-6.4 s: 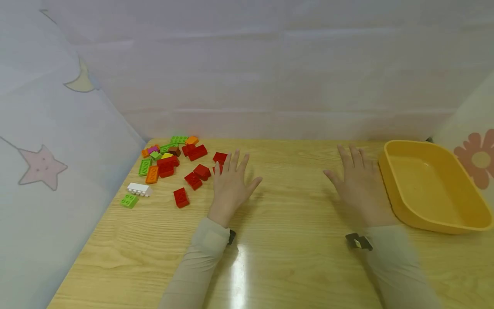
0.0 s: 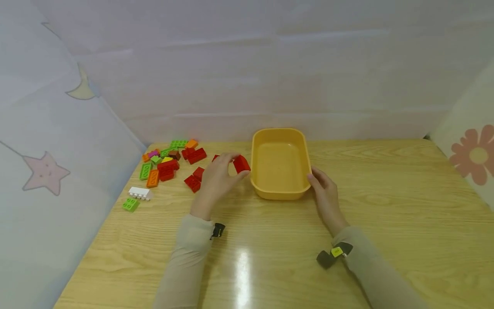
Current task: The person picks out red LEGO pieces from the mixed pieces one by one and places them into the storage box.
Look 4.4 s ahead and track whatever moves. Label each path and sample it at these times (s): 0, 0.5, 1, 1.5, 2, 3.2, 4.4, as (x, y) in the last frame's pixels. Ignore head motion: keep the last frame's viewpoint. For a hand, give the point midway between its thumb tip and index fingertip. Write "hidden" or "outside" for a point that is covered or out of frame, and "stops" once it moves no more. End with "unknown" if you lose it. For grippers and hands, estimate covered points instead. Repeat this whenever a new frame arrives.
red LEGO brick: (242, 164) (263, 164) (265, 168) (267, 174) stops
left hand: (249, 163) (271, 163) (272, 168) (272, 171) (252, 178) (199, 181) (200, 184)

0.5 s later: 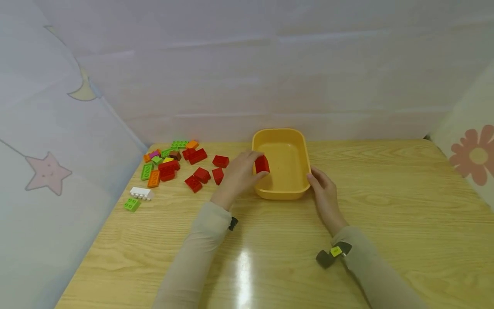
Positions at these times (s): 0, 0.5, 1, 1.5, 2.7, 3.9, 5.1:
red LEGO brick: (262, 164) (264, 169) (266, 175) stops
red LEGO brick: (194, 184) (194, 184) (194, 184) (194, 184) (194, 182) (195, 184) (233, 169)
left hand: (271, 163) (271, 168) (271, 171) (252, 178) (199, 181) (200, 184) (239, 169)

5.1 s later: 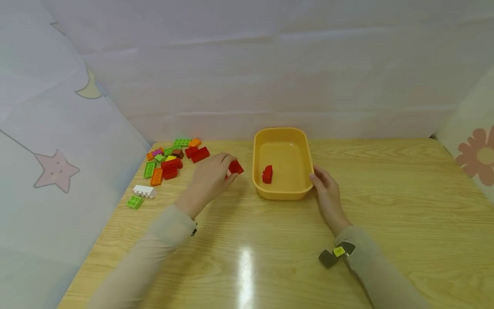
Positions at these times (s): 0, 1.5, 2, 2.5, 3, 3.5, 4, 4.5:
red LEGO brick: (235, 167) (273, 182) (273, 183) stops
left hand: (242, 168) (284, 183) (282, 180) (267, 180) (246, 169) (222, 171) (216, 173) (212, 175)

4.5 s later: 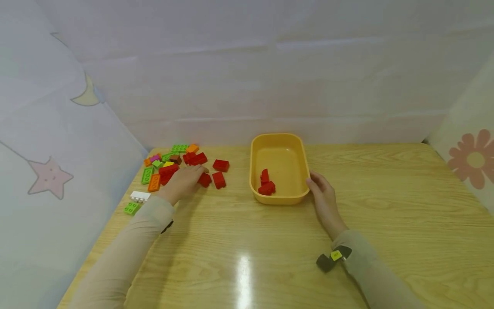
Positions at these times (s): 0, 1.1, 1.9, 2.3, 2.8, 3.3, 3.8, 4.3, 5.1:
red LEGO brick: (205, 179) (210, 163) (237, 160) (248, 157) (255, 157) (270, 163) (278, 169) (278, 172) (278, 175)
left hand: (210, 179) (217, 164) (243, 160) (253, 158) (261, 157) (277, 164) (285, 170) stops

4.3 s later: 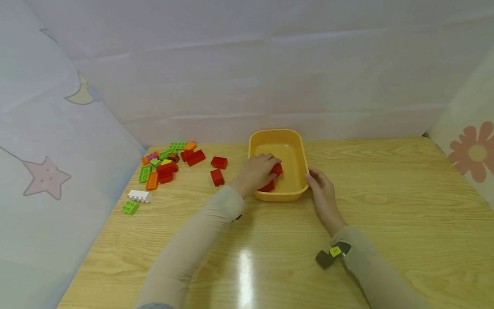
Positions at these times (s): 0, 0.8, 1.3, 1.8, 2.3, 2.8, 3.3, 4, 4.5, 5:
red LEGO brick: (217, 178) (217, 178) (217, 178) (217, 178) (217, 178) (217, 178) (217, 177) (220, 175) (226, 167) (236, 162)
left hand: (284, 169) (284, 168) (271, 169) (249, 171) (229, 173) (221, 174) (223, 177) (227, 174) (232, 167) (242, 162)

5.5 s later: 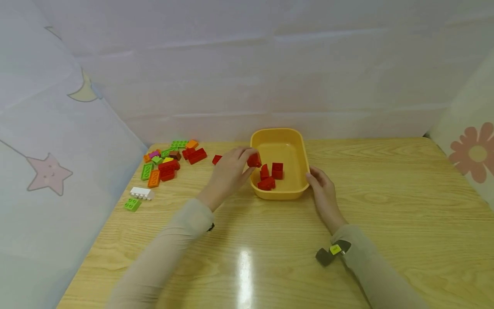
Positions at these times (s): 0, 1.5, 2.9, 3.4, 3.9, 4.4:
red LEGO brick: (254, 160) (293, 179) (286, 184) stops
left hand: (261, 160) (302, 180) (285, 172) (269, 167) (252, 156) (236, 153)

